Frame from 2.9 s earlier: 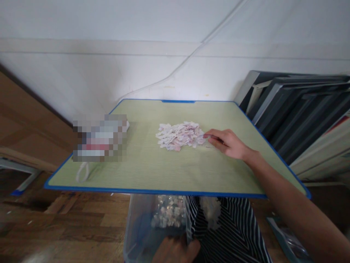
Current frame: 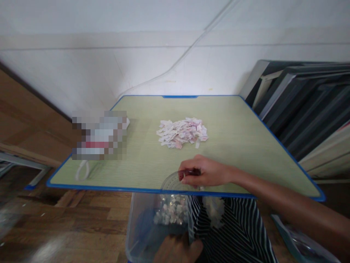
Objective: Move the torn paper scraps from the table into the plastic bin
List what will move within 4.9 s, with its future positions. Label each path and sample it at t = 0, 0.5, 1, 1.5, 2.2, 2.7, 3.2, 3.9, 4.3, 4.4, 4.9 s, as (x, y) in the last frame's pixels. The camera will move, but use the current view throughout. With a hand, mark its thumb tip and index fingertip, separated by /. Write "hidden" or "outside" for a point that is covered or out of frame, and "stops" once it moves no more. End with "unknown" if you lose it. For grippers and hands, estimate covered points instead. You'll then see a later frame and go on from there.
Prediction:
clear plastic protractor: (176, 182) (215, 136) (218, 142) (224, 163) (235, 174) (239, 180) (220, 136) (222, 151) (224, 147) (224, 147) (209, 155)
small white paper scrap: (197, 145) (197, 145) (202, 152) (221, 180) (235, 195) (226, 209) hidden hidden hidden hidden hidden
small pale paper scrap: hidden hidden hidden hidden hidden hidden hidden (211, 158) (210, 159) (209, 159) (196, 165)
right hand: (182, 181)/(182, 182) (215, 133)/(217, 139) (216, 137)/(218, 141) (221, 158)/(226, 161) (230, 171)/(238, 172) (231, 173)/(239, 175) (219, 132)/(222, 136) (218, 145)/(222, 149) (219, 142)/(223, 147) (221, 141)/(226, 145) (208, 150)/(210, 155)

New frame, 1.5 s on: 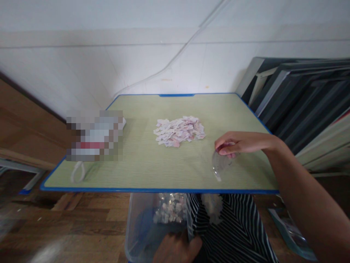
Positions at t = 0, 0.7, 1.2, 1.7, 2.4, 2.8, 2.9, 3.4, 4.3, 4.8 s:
clear plastic protractor: (221, 161) (232, 171) (236, 176) (217, 134) (219, 148) (221, 144) (221, 144) (207, 153) (180, 174) (181, 174)
small white paper scrap: (218, 178) (232, 192) (224, 205) hidden hidden hidden hidden hidden hidden hidden
small pale paper scrap: hidden hidden hidden hidden (208, 156) (207, 157) (207, 157) (194, 163) (167, 189) hidden
right hand: (218, 155)/(224, 158) (227, 168)/(236, 168) (228, 169)/(236, 171) (216, 129)/(219, 134) (215, 143)/(219, 147) (216, 139)/(220, 144) (218, 138)/(223, 143) (205, 148)/(207, 153) (182, 169)/(183, 171) (184, 169)/(185, 172)

